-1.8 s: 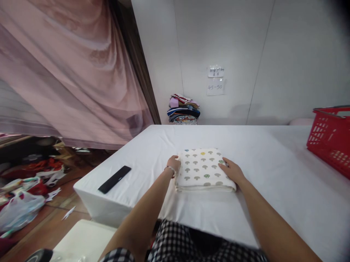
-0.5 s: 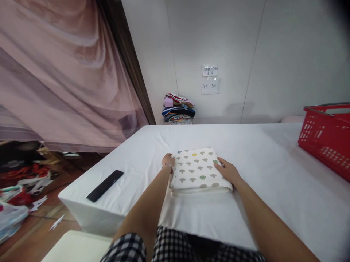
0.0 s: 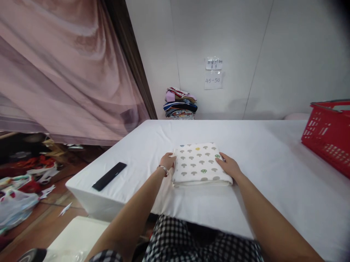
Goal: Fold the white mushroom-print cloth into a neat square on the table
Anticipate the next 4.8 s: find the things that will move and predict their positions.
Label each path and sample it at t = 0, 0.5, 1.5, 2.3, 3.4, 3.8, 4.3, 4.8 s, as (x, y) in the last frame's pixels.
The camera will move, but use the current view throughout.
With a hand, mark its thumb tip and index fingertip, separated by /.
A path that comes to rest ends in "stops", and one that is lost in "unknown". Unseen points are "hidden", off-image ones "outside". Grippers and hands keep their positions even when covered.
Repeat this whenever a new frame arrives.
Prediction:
left hand: (176, 157)/(173, 155) (179, 165)/(175, 167) (180, 163)/(175, 163) (175, 165)/(173, 165) (176, 169)/(174, 172) (176, 171)/(172, 177) (176, 162)/(174, 167) (177, 155)/(175, 159)

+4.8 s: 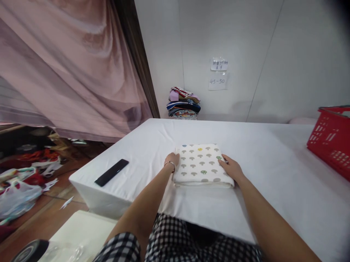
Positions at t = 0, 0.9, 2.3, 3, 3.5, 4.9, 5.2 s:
white mushroom-print cloth: (202, 164) (202, 164) (201, 164) (192, 165) stops

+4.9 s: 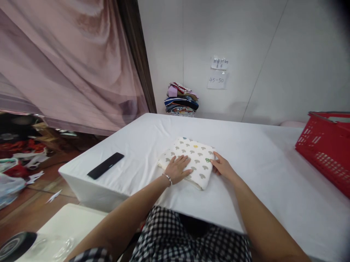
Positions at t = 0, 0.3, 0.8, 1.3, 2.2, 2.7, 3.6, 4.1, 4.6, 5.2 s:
right hand: (211, 160)/(213, 152) (212, 159)/(214, 153) (216, 159)/(216, 156) (193, 184)/(189, 171) (189, 188)/(185, 173) (190, 166)/(191, 156) (194, 155)/(195, 149) (200, 151)/(202, 146) (205, 167)/(206, 160) (206, 162)/(215, 155)

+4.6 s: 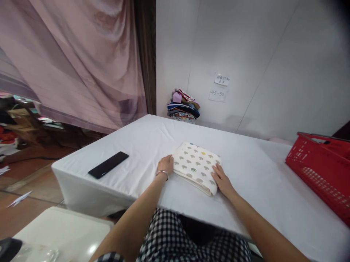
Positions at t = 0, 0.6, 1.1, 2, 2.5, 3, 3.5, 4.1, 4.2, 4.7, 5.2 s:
white mushroom-print cloth: (196, 166) (196, 166) (203, 162) stops
left hand: (172, 158)/(172, 156) (172, 158)/(172, 156) (182, 163)/(180, 161) (180, 163)/(179, 161) (180, 163)/(179, 161) (180, 163)/(179, 161) (180, 163)/(179, 161) (191, 149)/(184, 143) (193, 150)/(187, 145) (189, 154)/(186, 149) (185, 154)/(179, 150)
right hand: (212, 173)/(212, 166) (214, 168)/(221, 162) unknown

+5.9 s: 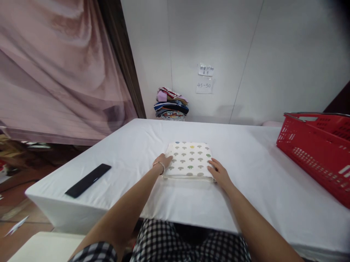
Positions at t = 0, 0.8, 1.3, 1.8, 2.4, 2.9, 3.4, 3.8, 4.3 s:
left hand: (171, 157)/(166, 157) (173, 156)/(166, 154) (170, 157)/(167, 157) (166, 160)/(160, 160) (172, 167)/(166, 163) (164, 157)/(159, 155) (162, 157)/(161, 155) stops
right hand: (209, 167)/(207, 162) (210, 167)/(209, 163) (206, 171)/(207, 164) (202, 157)/(200, 150) (182, 170)/(181, 163) (171, 171)/(168, 170) (166, 163)/(168, 164) (166, 163)/(166, 163) (168, 163)/(169, 164)

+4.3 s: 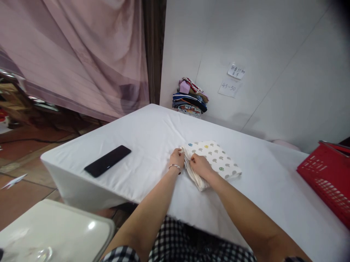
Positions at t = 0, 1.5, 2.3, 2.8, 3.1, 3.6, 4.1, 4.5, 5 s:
right hand: (191, 161)/(192, 162) (190, 162)/(191, 162) (189, 164)/(191, 163) (192, 165)/(191, 165) (194, 164)/(192, 163) (188, 165)/(190, 163) (193, 166)/(192, 166) (187, 169)/(188, 165) (191, 164)/(190, 157)

